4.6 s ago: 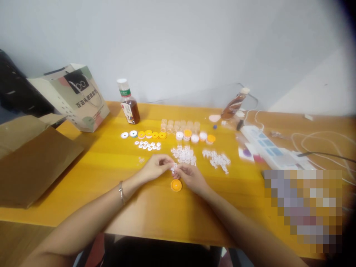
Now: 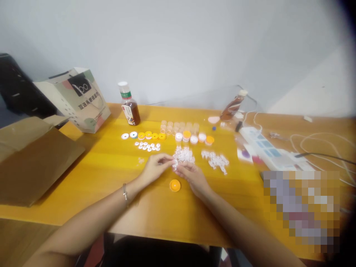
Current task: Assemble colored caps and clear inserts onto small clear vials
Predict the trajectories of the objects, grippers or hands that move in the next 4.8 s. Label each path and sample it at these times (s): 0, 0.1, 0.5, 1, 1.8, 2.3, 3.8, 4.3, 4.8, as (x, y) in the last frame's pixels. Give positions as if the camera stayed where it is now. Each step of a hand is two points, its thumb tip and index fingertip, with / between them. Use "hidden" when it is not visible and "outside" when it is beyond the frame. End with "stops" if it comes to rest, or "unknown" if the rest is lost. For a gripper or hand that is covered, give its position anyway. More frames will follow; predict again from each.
orange cap: (175, 185) (175, 185) (175, 185) (175, 182) (177, 181) (174, 180) (177, 168) (177, 170) (177, 172)
clear plastic insert: (176, 165) (176, 165) (176, 165) (174, 169) (176, 178) (174, 176) (176, 162) (176, 164) (176, 166)
left hand: (174, 162)/(175, 160) (175, 162)/(175, 157) (175, 163)/(175, 161) (174, 167)/(175, 166) (176, 181)/(177, 183) (174, 177)/(175, 177) (170, 159)/(170, 149) (174, 166)/(175, 158) (175, 167)/(175, 160)
right hand: (177, 166)/(178, 166) (178, 166)/(178, 166) (177, 166)/(177, 167) (175, 188)/(177, 180) (174, 184)/(176, 178) (174, 185)/(173, 177) (175, 172)/(172, 163) (175, 174)/(171, 166) (174, 176)/(172, 170)

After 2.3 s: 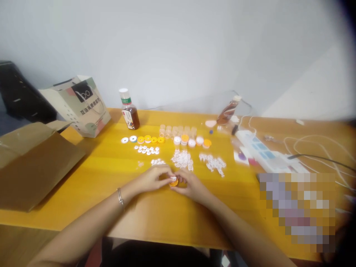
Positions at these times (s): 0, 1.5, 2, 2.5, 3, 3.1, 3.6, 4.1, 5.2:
orange cap: (174, 182) (176, 171) (176, 173) stops
clear plastic insert: (174, 179) (176, 165) (175, 167) stops
left hand: (174, 180)/(174, 180) (169, 162)/(169, 153) (173, 168)/(175, 161) (174, 170)/(174, 163) (173, 167)/(176, 161) (174, 170)/(175, 163) (175, 170)/(174, 165) (172, 166)/(175, 153) (170, 164)/(174, 154)
right hand: (173, 188)/(173, 180) (175, 175)/(172, 166) (174, 177)/(170, 169) (174, 178)/(171, 173) (175, 176)/(174, 178) (174, 178)/(172, 176) stops

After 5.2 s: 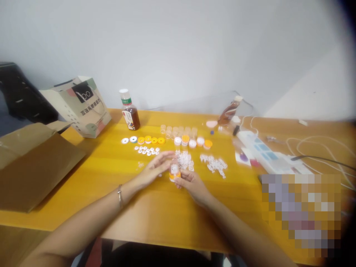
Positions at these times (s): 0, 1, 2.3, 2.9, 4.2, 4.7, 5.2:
orange cap: (175, 176) (175, 176) (176, 178) (174, 172) hidden (227, 137) (227, 137)
left hand: (170, 165)/(173, 155) (171, 168)/(173, 158) (175, 174)/(181, 172) (177, 176)/(177, 169) (173, 220)/(187, 197) (176, 218)/(187, 201) (136, 146)/(138, 145)
right hand: (173, 179)/(171, 177) (173, 179)/(171, 176) (182, 172)/(173, 180) (175, 175)/(170, 171) (210, 154)/(212, 144) (187, 194)/(177, 186) (187, 194)/(177, 187)

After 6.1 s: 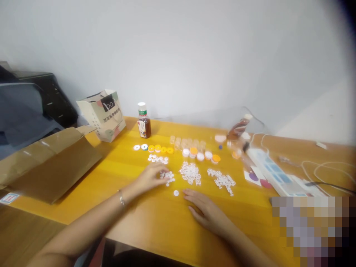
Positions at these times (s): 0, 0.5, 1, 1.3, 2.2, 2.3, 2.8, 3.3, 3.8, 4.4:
white cap with center hole: (137, 148) (137, 147) (177, 189) (177, 191) stops
tiny clear insert: hidden hidden hidden hidden hidden hidden (173, 180) (178, 186) (179, 188) hidden
left hand: (166, 176)/(167, 172) (139, 149)/(137, 146) (176, 196)/(180, 185) (177, 198)/(179, 187) (148, 169)/(149, 170) (148, 169)/(149, 171) (173, 182)/(172, 183) (178, 186)/(177, 188) (176, 190)/(179, 189) (176, 193)/(177, 193)
right hand: (193, 207)/(184, 197) (193, 207)/(184, 198) (193, 206)/(184, 197) (193, 206)/(184, 196) (193, 206)/(183, 197) (193, 206)/(183, 197) (183, 188)/(182, 189) (179, 187)/(180, 189) (179, 188)/(180, 191) (180, 200)/(177, 188)

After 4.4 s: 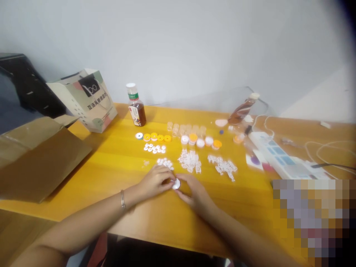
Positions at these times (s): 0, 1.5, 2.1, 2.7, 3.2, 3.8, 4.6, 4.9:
left hand: (175, 183)/(176, 182) (176, 183)/(177, 183) (170, 187)/(177, 182) stops

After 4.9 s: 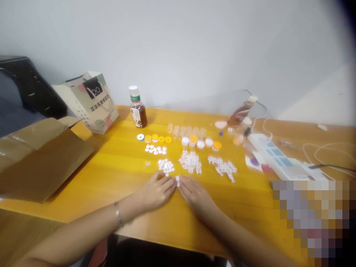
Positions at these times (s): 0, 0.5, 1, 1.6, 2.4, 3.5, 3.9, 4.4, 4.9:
left hand: (170, 189)/(178, 185) (162, 171)/(164, 170) (161, 168)/(160, 168) (172, 180)/(174, 179) (173, 184)/(179, 185) (168, 176)/(169, 176) (168, 175)/(169, 177) (164, 177)/(166, 177) (169, 181)/(173, 180)

